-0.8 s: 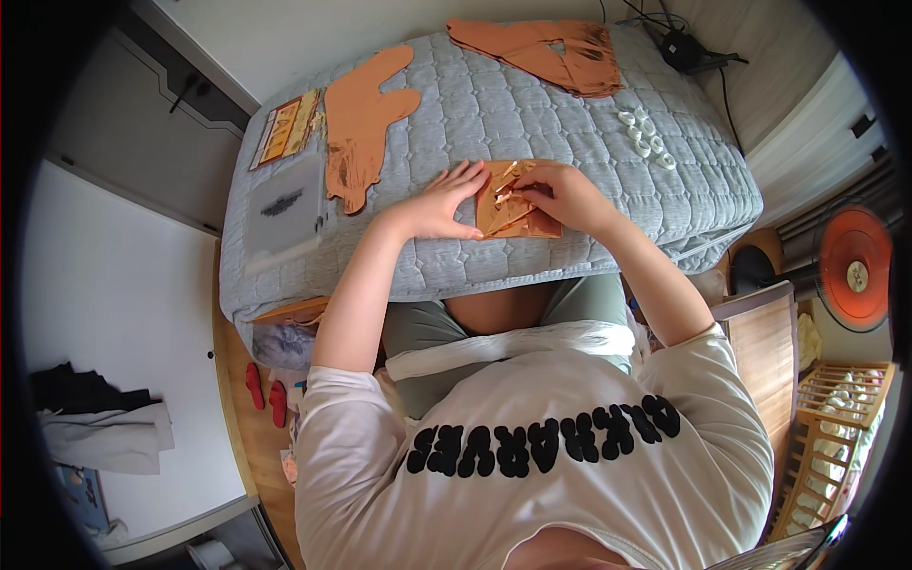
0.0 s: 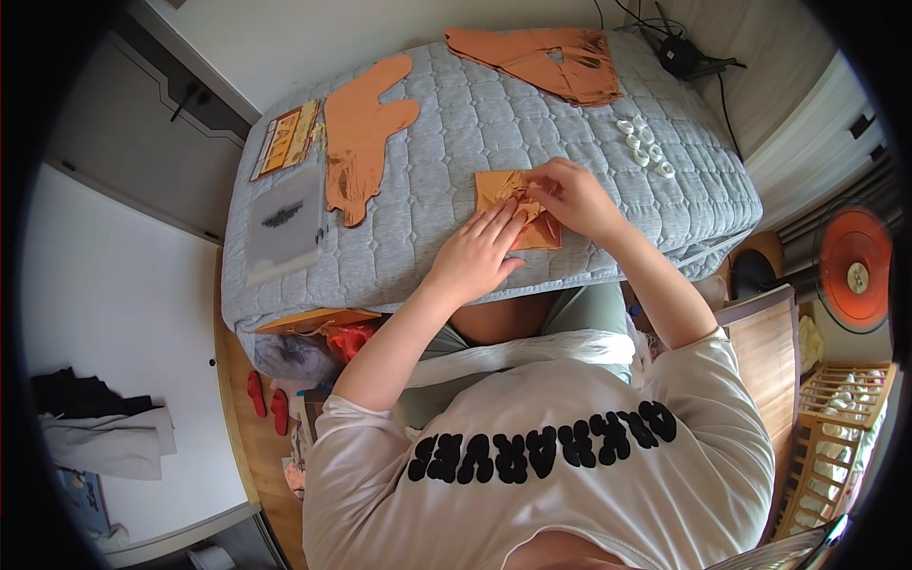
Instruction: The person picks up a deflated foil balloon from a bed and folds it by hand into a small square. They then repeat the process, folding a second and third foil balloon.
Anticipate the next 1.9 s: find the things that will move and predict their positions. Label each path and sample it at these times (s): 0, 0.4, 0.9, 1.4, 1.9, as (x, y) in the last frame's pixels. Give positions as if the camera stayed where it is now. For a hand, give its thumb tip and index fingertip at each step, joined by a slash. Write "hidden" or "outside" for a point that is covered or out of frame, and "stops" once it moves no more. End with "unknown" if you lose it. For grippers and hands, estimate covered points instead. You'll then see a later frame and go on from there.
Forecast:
folded rose-gold foil balloon: (517, 209) (516, 210) (513, 233) (584, 320) (641, 296)
clear plastic bag: (286, 225) (286, 225) (286, 225) (286, 225) (303, 206)
left hand: (520, 263)/(520, 212) (516, 256)/(520, 213) (491, 264)/(506, 235) (329, 146)/(320, 134) (309, 149)/(296, 149)
right hand: (538, 198)/(532, 183) (555, 262)/(535, 213) (539, 260)/(524, 240) (623, 389)/(609, 349) (698, 540)/(716, 311)

